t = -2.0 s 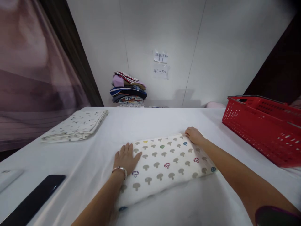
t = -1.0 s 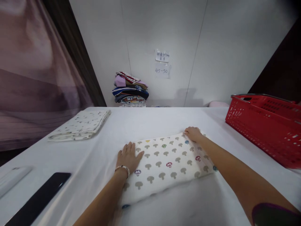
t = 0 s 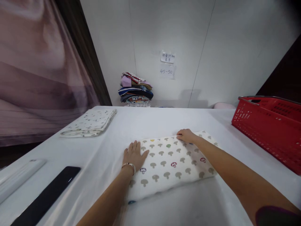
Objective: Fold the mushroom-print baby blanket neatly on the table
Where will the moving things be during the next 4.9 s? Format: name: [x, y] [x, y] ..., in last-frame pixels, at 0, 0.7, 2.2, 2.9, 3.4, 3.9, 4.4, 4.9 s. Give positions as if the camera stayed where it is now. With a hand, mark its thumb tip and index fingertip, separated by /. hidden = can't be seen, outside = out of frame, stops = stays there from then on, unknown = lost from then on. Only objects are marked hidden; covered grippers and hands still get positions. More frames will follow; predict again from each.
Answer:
white mushroom-print baby blanket: [175, 160] [175, 160] [175, 160] [175, 160] [185, 162] [185, 162] [180, 160] [179, 160]
right hand: [178, 137]/[178, 138] [168, 144]/[167, 135] [195, 152]/[195, 145] [185, 165]/[184, 153] [175, 172]/[175, 160] [175, 173]/[175, 160] [150, 158]/[151, 152] [134, 156]/[133, 154]

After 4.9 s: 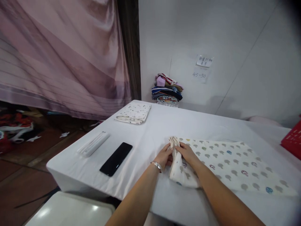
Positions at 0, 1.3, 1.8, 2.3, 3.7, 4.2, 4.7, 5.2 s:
left hand: [174, 148]/[172, 144] [175, 142]/[171, 139] [176, 143]/[171, 137] [177, 143]/[172, 136] [177, 142]/[173, 136] stops
right hand: [175, 146]/[172, 145] [179, 142]/[180, 146] [178, 143]/[181, 145] [178, 145]/[179, 145] [177, 145]/[179, 149] stops

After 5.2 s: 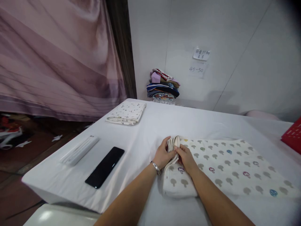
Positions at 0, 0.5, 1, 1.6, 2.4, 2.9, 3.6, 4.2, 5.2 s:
left hand: [175, 151]/[170, 138] [173, 148]/[169, 137] [171, 148]/[168, 136] [172, 145]/[170, 137] [172, 148]/[169, 137] [172, 148]/[170, 137] [174, 150]/[170, 136] [170, 145]/[165, 135] [167, 142]/[161, 136]
right hand: [174, 146]/[175, 152] [177, 146]/[175, 150] [178, 146]/[176, 149] [177, 146]/[174, 147] [176, 147]/[176, 151] [179, 148]/[180, 144] [173, 147]/[175, 148] [175, 145]/[177, 149] [165, 163]/[163, 150]

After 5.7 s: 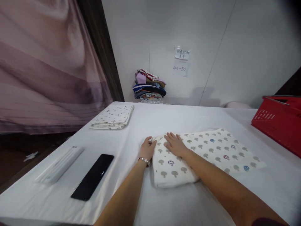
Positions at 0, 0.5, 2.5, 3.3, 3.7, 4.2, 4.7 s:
white mushroom-print baby blanket: [202, 153] [199, 153] [189, 150] [187, 152] [189, 153] [189, 156] [194, 153]
left hand: [155, 141]/[152, 138] [154, 141]/[151, 137] [167, 163]/[163, 150] [163, 163]/[162, 151] [156, 160]/[161, 154] [167, 140]/[162, 133] [175, 132]/[174, 132]
right hand: [165, 144]/[164, 136] [159, 150]/[159, 140] [242, 142]/[240, 141] [228, 133]/[228, 135] [223, 128]/[224, 132] [221, 128]/[222, 131] [213, 131]/[210, 131]

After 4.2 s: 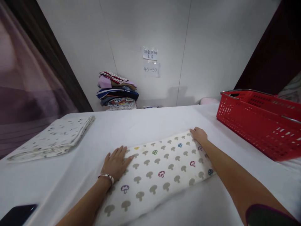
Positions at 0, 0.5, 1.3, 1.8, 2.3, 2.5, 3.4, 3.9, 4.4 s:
left hand: [130, 158]/[126, 148] [140, 146]/[141, 145] [141, 147]/[143, 147] [142, 146]/[142, 147] [141, 146]/[141, 147] [141, 146]/[141, 147] [150, 157]/[149, 145] stops
right hand: [191, 130]/[193, 132] [183, 135]/[181, 136] [183, 134]/[181, 136] [183, 133]/[181, 133] [183, 134]/[180, 132] [173, 142]/[171, 136] [166, 151]/[166, 140] [176, 144]/[176, 136] [185, 142]/[186, 135]

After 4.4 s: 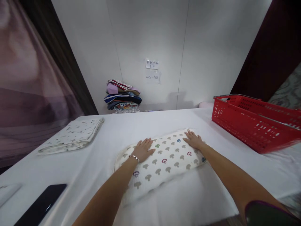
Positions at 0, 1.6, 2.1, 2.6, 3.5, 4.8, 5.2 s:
white mushroom-print baby blanket: [166, 156] [169, 156] [172, 165] [168, 163] stops
left hand: [154, 149]/[153, 141] [125, 178]/[121, 183] [112, 188]/[107, 181] [124, 175]/[118, 165] [136, 156]/[128, 148] [115, 175]/[117, 178] [116, 170]/[117, 175]
right hand: [184, 138]/[185, 133] [209, 147]/[209, 148] [219, 166]/[217, 160] [202, 161]/[199, 152] [170, 154]/[170, 144] unknown

